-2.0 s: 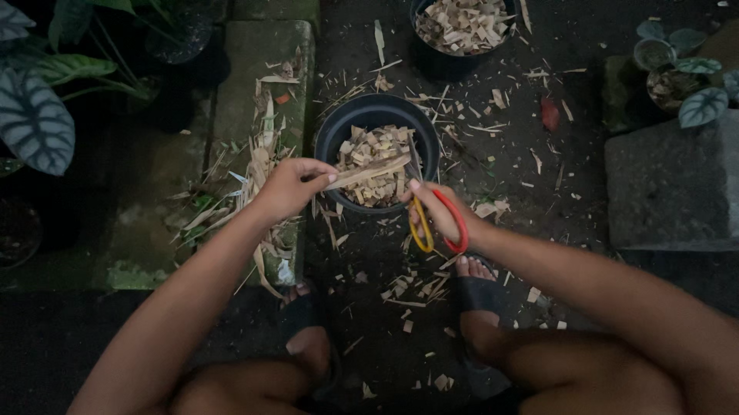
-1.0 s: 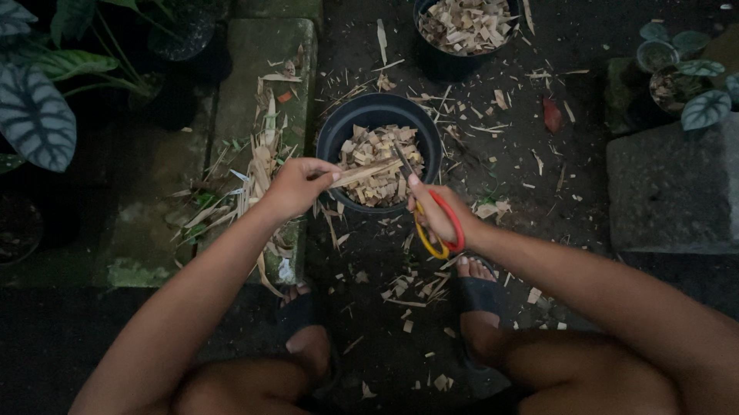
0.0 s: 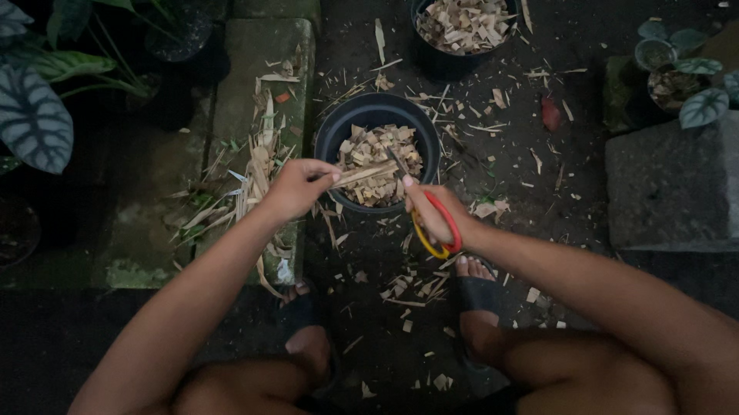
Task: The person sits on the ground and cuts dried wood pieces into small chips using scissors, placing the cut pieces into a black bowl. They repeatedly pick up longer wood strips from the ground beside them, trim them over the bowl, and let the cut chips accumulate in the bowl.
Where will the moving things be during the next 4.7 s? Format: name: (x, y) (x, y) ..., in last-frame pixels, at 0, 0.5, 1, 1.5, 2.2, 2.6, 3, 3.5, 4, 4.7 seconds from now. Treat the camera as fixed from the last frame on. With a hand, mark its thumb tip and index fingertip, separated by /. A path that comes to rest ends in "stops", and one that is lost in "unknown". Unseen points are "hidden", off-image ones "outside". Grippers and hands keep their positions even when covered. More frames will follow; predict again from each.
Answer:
scissors with red and yellow handles: (419, 204) (413, 209) (407, 213) (411, 212) (405, 211) (402, 214) (401, 213) (407, 193) (417, 179) (407, 199)
flat dried tan strip: (364, 174) (362, 176) (355, 166) (360, 175) (357, 173) (357, 174) (363, 181) (384, 191) (380, 182) (368, 172)
left hand: (338, 177)/(341, 174) (340, 179)/(342, 176) (331, 169)/(334, 166) (339, 178)/(342, 175) (342, 176)/(342, 170) (341, 177)/(344, 172) (353, 183)/(355, 178) (379, 190)/(382, 185) (361, 187)/(362, 187) (345, 185)/(349, 185)
right hand: (410, 180)/(413, 215) (405, 182)/(406, 219) (404, 181)/(397, 221) (403, 183)/(403, 221) (401, 183)/(393, 221) (391, 186)/(394, 226) (390, 192)/(397, 224) (388, 194)/(389, 199) (400, 180)/(402, 186) (392, 184)/(397, 212)

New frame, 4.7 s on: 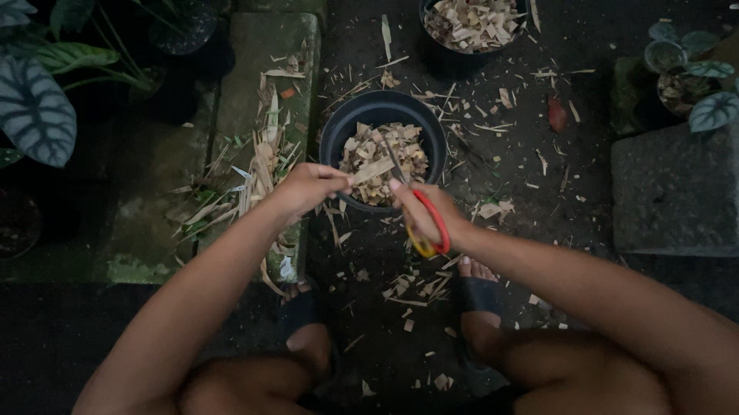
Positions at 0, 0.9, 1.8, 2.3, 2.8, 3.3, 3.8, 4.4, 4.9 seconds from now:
scissors with red and yellow handles: (411, 198) (404, 205) (400, 208) (409, 192) (418, 187) (405, 208) (403, 208) (409, 210) (402, 219)
flat dried tan strip: (372, 171) (365, 168) (361, 166) (381, 187) (386, 188) (367, 164) (363, 161) (362, 164) (363, 171)
left hand: (349, 183)/(353, 183) (347, 179)/(349, 180) (354, 173)/(355, 172) (373, 189)/(373, 193) (365, 193)/(365, 194) (346, 178)/(349, 176) (347, 170)/(349, 170) (348, 173)/(350, 177) (357, 173)/(360, 173)
right hand: (396, 183)/(401, 211) (392, 183)/(390, 216) (386, 190)/(387, 220) (388, 190)/(390, 200) (402, 186)/(404, 194) (390, 189)/(388, 215) (396, 184)/(391, 220) (409, 174)/(393, 217) (390, 193)/(388, 230)

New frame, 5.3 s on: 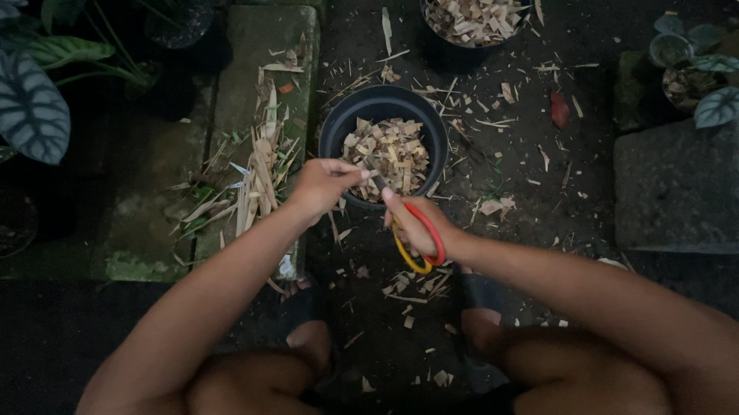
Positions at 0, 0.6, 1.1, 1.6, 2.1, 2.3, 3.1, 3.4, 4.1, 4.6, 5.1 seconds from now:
scissors with red and yellow handles: (402, 217) (405, 215) (403, 211) (409, 212) (404, 214) (405, 211) (418, 203) stops
bunch of dried leaf strips: hidden hidden hidden hidden hidden hidden (261, 170) (262, 167) (255, 155) (256, 154) (246, 161)
left hand: (365, 174)/(364, 174) (371, 175)/(365, 168) (375, 168)/(361, 161) (380, 168)/(367, 161) (367, 152)/(361, 152) (377, 166)/(368, 165) (268, 205)/(251, 204) (264, 196)/(238, 194) (236, 175)/(225, 172) (236, 181)/(214, 174) (237, 172)/(209, 171)
right hand: (390, 191)/(392, 227) (390, 198)/(395, 228) (392, 192)/(383, 219) (394, 190)/(390, 222) (403, 189)/(382, 225) (397, 189)/(384, 222) (415, 179)/(400, 206) stops

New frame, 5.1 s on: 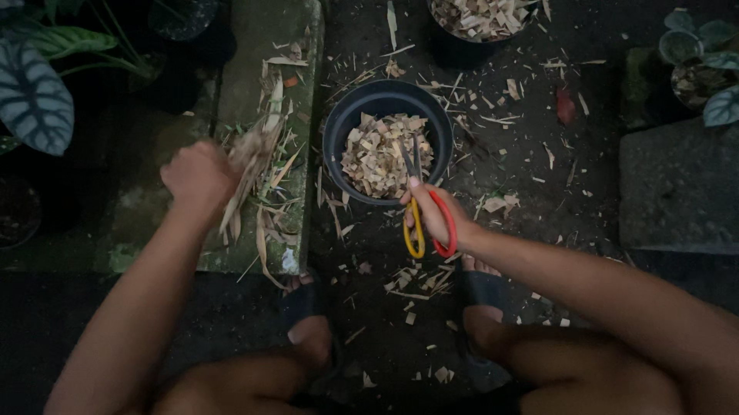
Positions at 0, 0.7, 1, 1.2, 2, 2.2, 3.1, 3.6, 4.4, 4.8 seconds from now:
scissors with red and yellow handles: (420, 199) (420, 199) (420, 200) (421, 200) (422, 199) (422, 200) (420, 199) (431, 193) (437, 190) (438, 192)
bunch of dried leaf strips: (249, 156) (257, 162) (263, 152) (264, 146) (264, 154) (268, 156) (257, 153) (348, 108) (379, 156) (356, 155)
left hand: (240, 167)/(212, 165) (235, 189)/(218, 182) (258, 169)/(248, 158) (266, 166)/(254, 151) (262, 176)/(249, 170) (258, 167)/(247, 168) (240, 136)/(253, 143) (333, 110)/(340, 110) (367, 171)/(354, 135) (349, 161)/(347, 161)
right hand: (416, 178)/(404, 205) (416, 178)/(405, 206) (415, 181)/(404, 208) (416, 180)/(404, 206) (417, 179)/(405, 207) (418, 180)/(407, 207) (413, 179)/(403, 207) (431, 168)/(413, 194) (435, 166)/(418, 191) (436, 169)/(421, 195)

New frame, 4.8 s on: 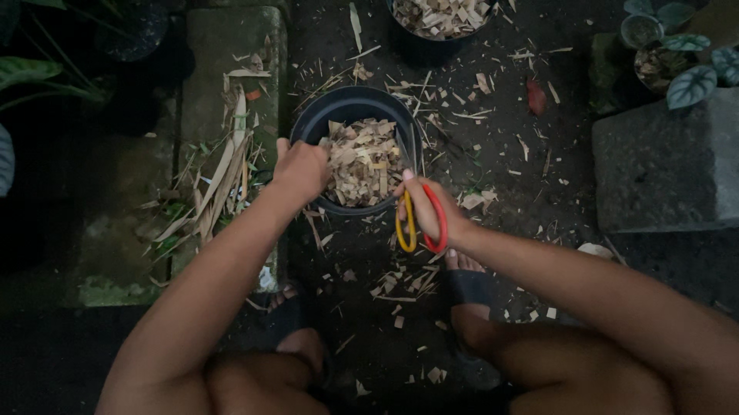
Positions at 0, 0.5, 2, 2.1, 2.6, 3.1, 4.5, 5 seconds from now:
scissors with red and yellow handles: (415, 194) (407, 201) (392, 210) (395, 203) stops
bunch of dried leaf strips: (331, 161) (331, 145) (343, 140) (343, 153) (336, 145) (346, 159) (334, 144) (341, 142)
left hand: (324, 169)/(322, 168) (330, 161)/(333, 164) (330, 156)/(331, 153) (334, 164)/(336, 159) (320, 158)/(322, 149) (333, 168)/(339, 157) (333, 142)/(342, 146) (338, 150)/(340, 150)
right hand: (410, 172)/(398, 198) (398, 182)/(388, 210) (378, 199)/(374, 220) (379, 192)/(376, 214) (388, 182)/(384, 214) (387, 180)/(393, 217) (373, 191)/(375, 220) (367, 216)/(413, 199)

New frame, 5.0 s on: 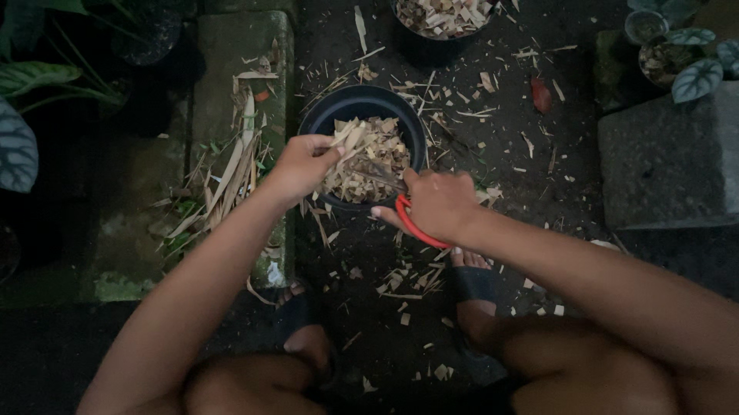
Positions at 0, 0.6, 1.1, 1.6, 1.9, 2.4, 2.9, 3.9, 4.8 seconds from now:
bunch of dried leaf strips: (346, 141) (350, 140) (345, 146) (345, 154) (358, 165) (361, 156) (358, 162) stops
left hand: (344, 149)/(346, 149) (348, 152)/(348, 150) (340, 155)/(338, 148) (342, 159)/(343, 153) (360, 170)/(357, 165) (353, 161)/(345, 155) (345, 171)/(345, 170) (342, 170)/(345, 171) (352, 166)/(350, 170)
right hand: (373, 211)/(418, 196) (374, 224)/(423, 215) (382, 204)/(421, 212) (381, 182)/(383, 211) (378, 178)/(389, 206) (383, 162)/(394, 198) (384, 168)/(402, 205) (388, 172)/(400, 212) (373, 185)/(380, 214)

